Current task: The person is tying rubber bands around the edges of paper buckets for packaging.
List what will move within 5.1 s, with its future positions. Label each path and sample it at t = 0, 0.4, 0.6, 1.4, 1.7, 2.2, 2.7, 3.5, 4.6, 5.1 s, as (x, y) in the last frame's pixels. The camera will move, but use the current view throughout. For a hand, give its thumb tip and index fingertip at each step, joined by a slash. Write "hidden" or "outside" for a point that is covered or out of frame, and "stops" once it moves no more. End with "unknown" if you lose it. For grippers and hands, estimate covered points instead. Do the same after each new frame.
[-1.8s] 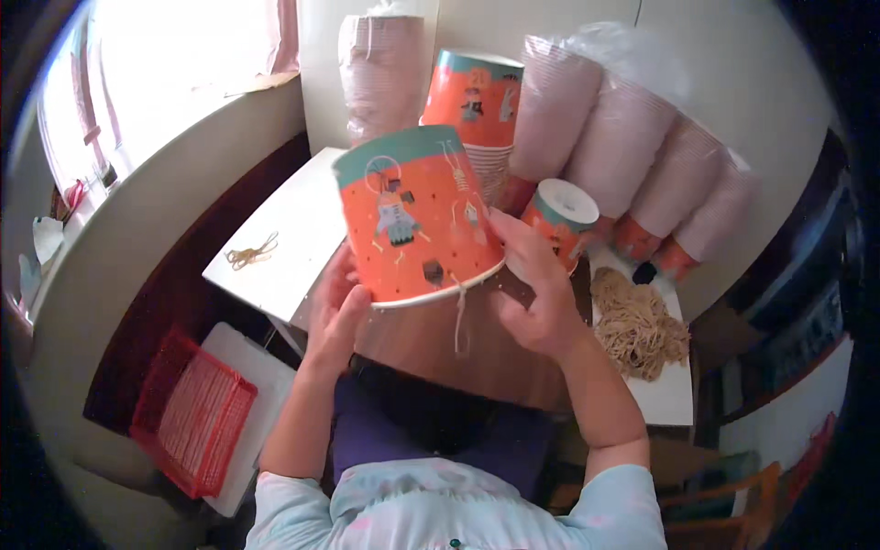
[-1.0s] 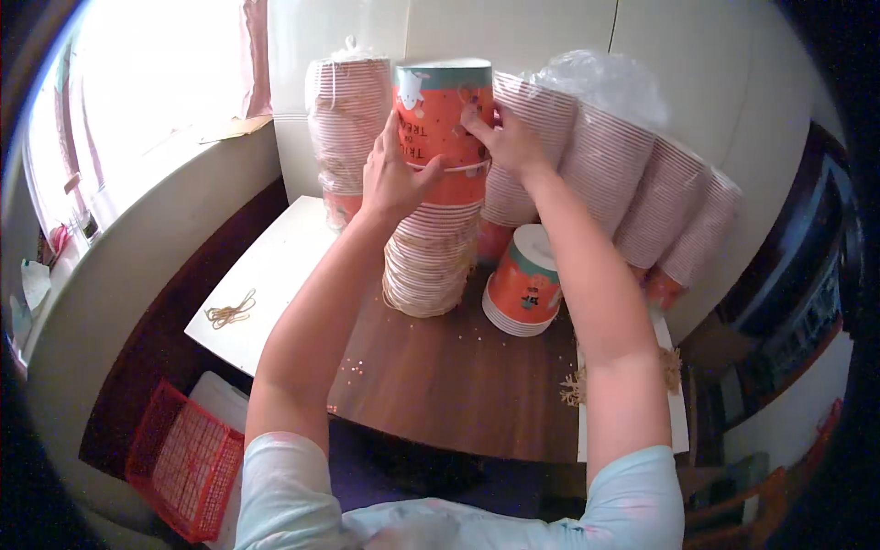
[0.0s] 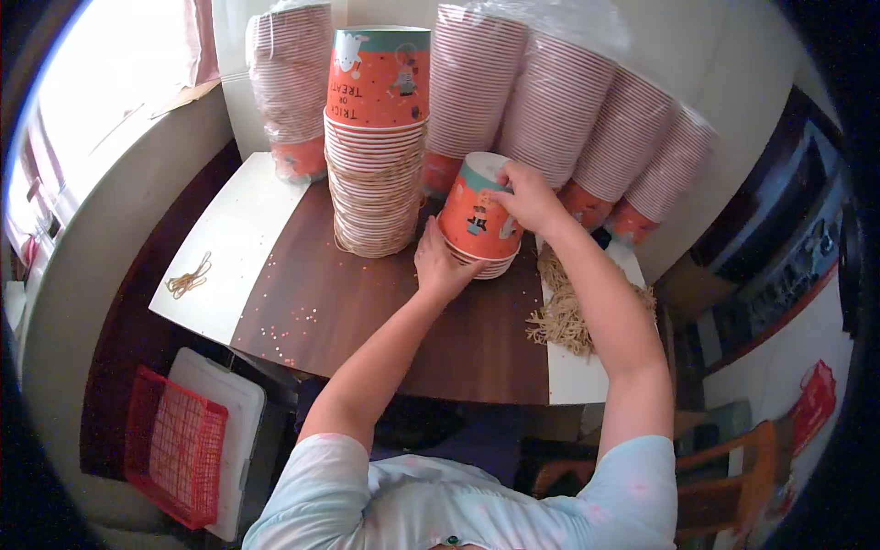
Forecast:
orange paper bucket: (483, 209) (512, 131) (525, 199) (426, 323) (419, 322) stops
tan twine strand: hidden hidden hidden hidden hidden hidden hidden hidden (518, 371) (500, 384)
left hand: (482, 264)/(433, 216) (477, 254)/(441, 213) (439, 237)/(442, 224) (363, 312)/(356, 271) (362, 318)/(341, 280) (345, 328)/(318, 288) (325, 367)/(290, 321) (313, 375)/(291, 338) (485, 387)/(513, 391) (478, 409)/(487, 414)
right hand: (491, 195)/(504, 181) (541, 138)/(556, 128) (607, 229)/(599, 228) (710, 499)/(740, 527) (612, 521)/outside (634, 507)/(653, 522) (647, 507)/(671, 515) (581, 306)/(583, 300) (542, 348)/(539, 349) (532, 369)/(527, 369)

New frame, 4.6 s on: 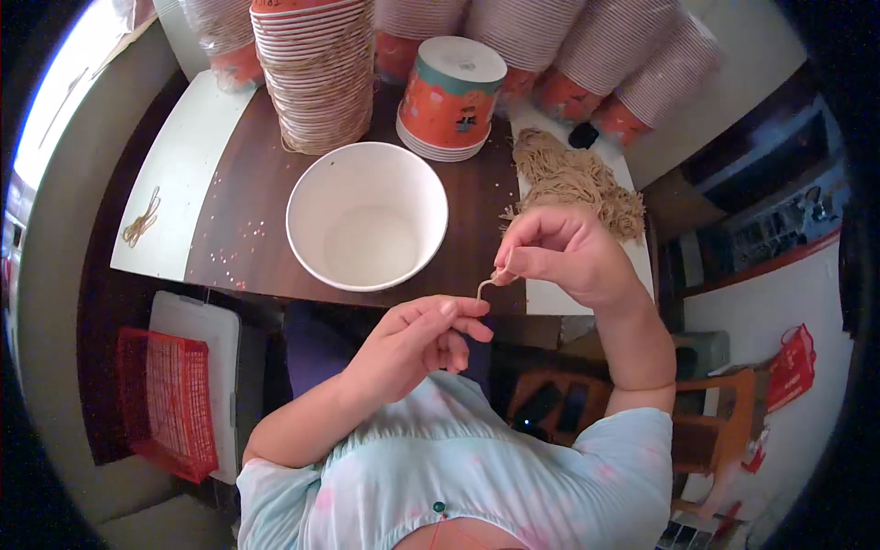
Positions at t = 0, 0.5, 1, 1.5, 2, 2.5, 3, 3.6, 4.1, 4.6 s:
orange paper bucket: (367, 217) (367, 217) (367, 217) (367, 217) (367, 217) (367, 217) (367, 217) (390, 213) stops
tan twine strand: (485, 283) (465, 297) (429, 348) (411, 341) (411, 343) (408, 348) (380, 289) (448, 273) (459, 280) (458, 278)
left hand: (446, 302)/(481, 305) (439, 327)/(451, 333) (413, 353)/(417, 352) (396, 348)/(403, 344) (399, 345)/(408, 348) (399, 364)/(397, 350) (346, 306)/(353, 287) (330, 184)/(333, 172) stops
right hand: (515, 255)/(511, 256) (503, 280)/(498, 279) (435, 371)/(413, 314) (421, 340)/(419, 331) (423, 341)/(418, 337) (421, 350)/(417, 344) (396, 294)/(394, 291) (362, 171)/(370, 178) (353, 181)/(361, 189) (352, 179)/(363, 189)

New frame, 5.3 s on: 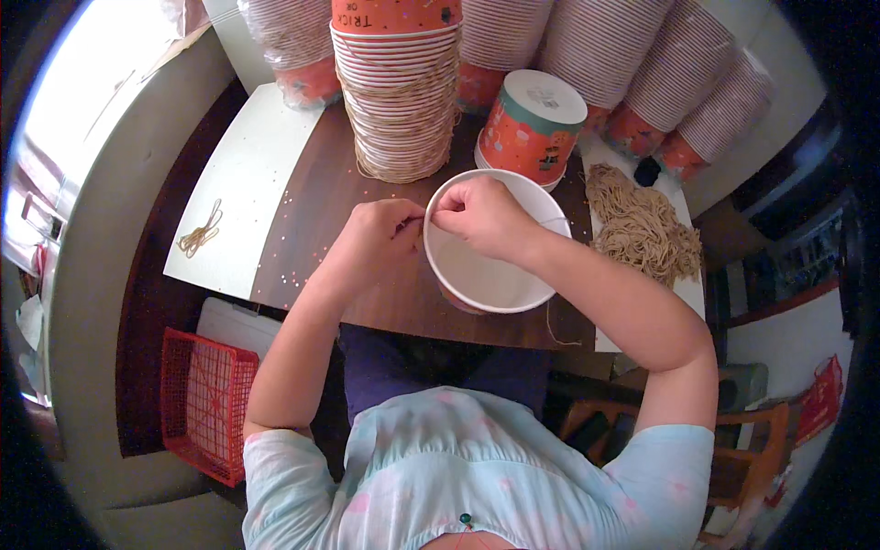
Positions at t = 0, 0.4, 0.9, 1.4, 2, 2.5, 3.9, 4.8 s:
orange paper bucket: (492, 252) (504, 246) (501, 238) (506, 236) (505, 232) (501, 232) (435, 218) (437, 215)
tan twine strand: (549, 223) (461, 232) (442, 285) (445, 289) (454, 291) (450, 288) (437, 289) (437, 286)
left hand: (419, 224)/(424, 220) (414, 228)/(424, 232) (400, 280)/(414, 288) (426, 309)/(431, 312) (437, 313)/(441, 282) (435, 298)/(439, 282) (426, 296)/(430, 297) (424, 293)/(430, 292)
right hand: (434, 217)/(442, 227) (479, 225)/(475, 209) (442, 328)/(429, 317) (460, 326)/(460, 317) (454, 310)/(455, 309) (460, 307)/(465, 302) (452, 286)/(439, 284) (455, 287)/(444, 282)

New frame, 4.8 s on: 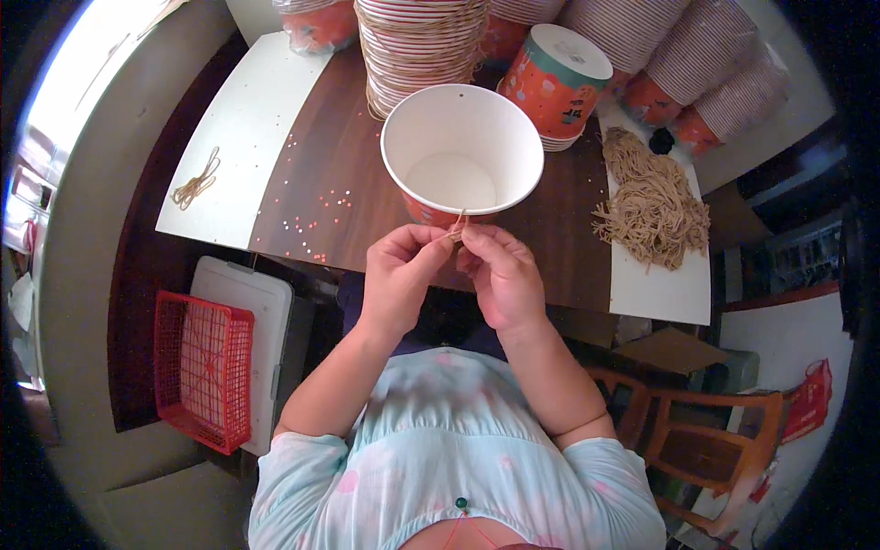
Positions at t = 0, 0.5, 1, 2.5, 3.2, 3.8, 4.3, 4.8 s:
orange paper bucket: (461, 155) (463, 157) (464, 158) (454, 154) (443, 154) (439, 156) (442, 156) (460, 177)
tan twine strand: (457, 231) (455, 236) (457, 231) (456, 230) (455, 231) (448, 251) (478, 271) (486, 286)
left hand: (444, 237)/(449, 238) (446, 243)/(447, 238) (449, 251)/(447, 237) (442, 236)/(438, 232) (435, 235)/(439, 235) (440, 272)/(448, 271) (472, 324)/(477, 324) (433, 369)/(449, 354)
right hand: (475, 233)/(463, 228) (472, 234)/(461, 230) (473, 235)/(462, 233) (468, 240)/(471, 229) (477, 232)/(473, 226) (459, 242)/(456, 228) (471, 217)/(471, 211) (515, 233)/(520, 232)

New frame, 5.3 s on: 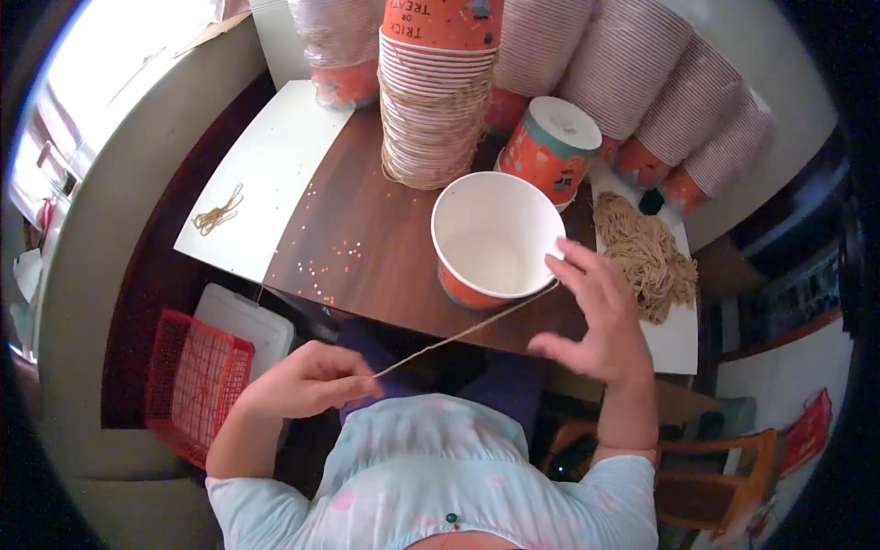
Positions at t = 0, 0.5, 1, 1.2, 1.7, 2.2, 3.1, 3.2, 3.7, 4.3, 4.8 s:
tan twine strand: (465, 331) (442, 330) (469, 328) (476, 326) (458, 338) (463, 341) (522, 298) (525, 285) (534, 296) (534, 298) (460, 235)
left hand: (369, 383)/(373, 397) (439, 292)/(464, 329) (433, 351)/(438, 365) (448, 362)/(449, 371) (442, 336)/(454, 350) (449, 336)/(454, 356) (429, 233)/(428, 213) (419, 191)/(422, 180) (438, 191)/(445, 189) (443, 197)/(449, 193) (444, 237)/(443, 235)
right hand: (538, 338)/(549, 270) (471, 317)/(468, 306) (495, 329)/(498, 306) (468, 383)/(470, 288) (463, 341)/(459, 330) (469, 340)/(464, 333) (493, 232)/(502, 231) (476, 200)/(482, 204) (466, 201)/(470, 207) (460, 197)/(464, 207) (462, 236)/(460, 233)

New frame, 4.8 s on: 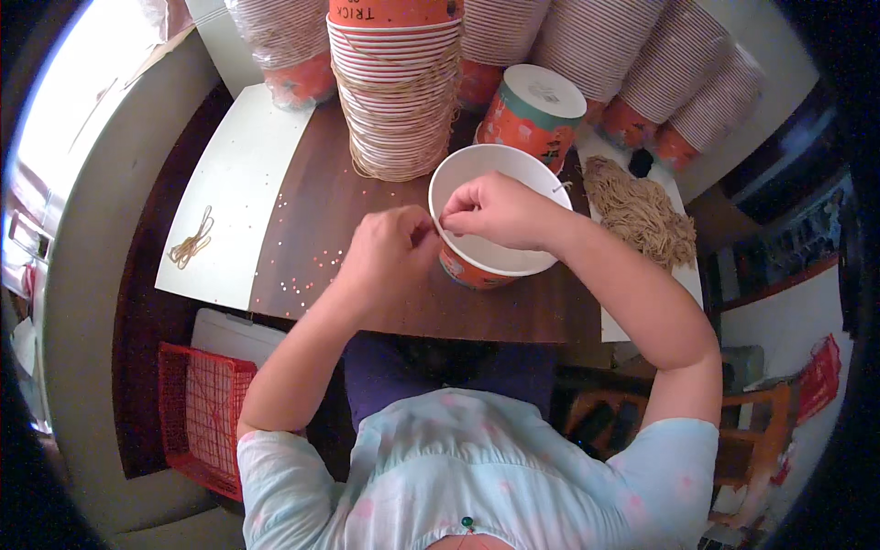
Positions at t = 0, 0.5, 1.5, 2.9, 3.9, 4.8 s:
orange paper bucket: (498, 220) (499, 239) (500, 253) (407, 246) (393, 249) (393, 246)
tan twine strand: (447, 230) (491, 282) (430, 276) (414, 316) (406, 308) (401, 308)
left hand: (430, 234)/(428, 231) (428, 293)/(435, 297) (429, 292)/(436, 292) (417, 329)/(413, 327) (420, 335)/(414, 321) (410, 332)/(411, 326)
right hand: (449, 230)/(447, 226) (513, 310)/(516, 281) (466, 300)/(454, 285) (439, 327)/(428, 317) (441, 314)/(425, 314) (429, 308)/(415, 312)

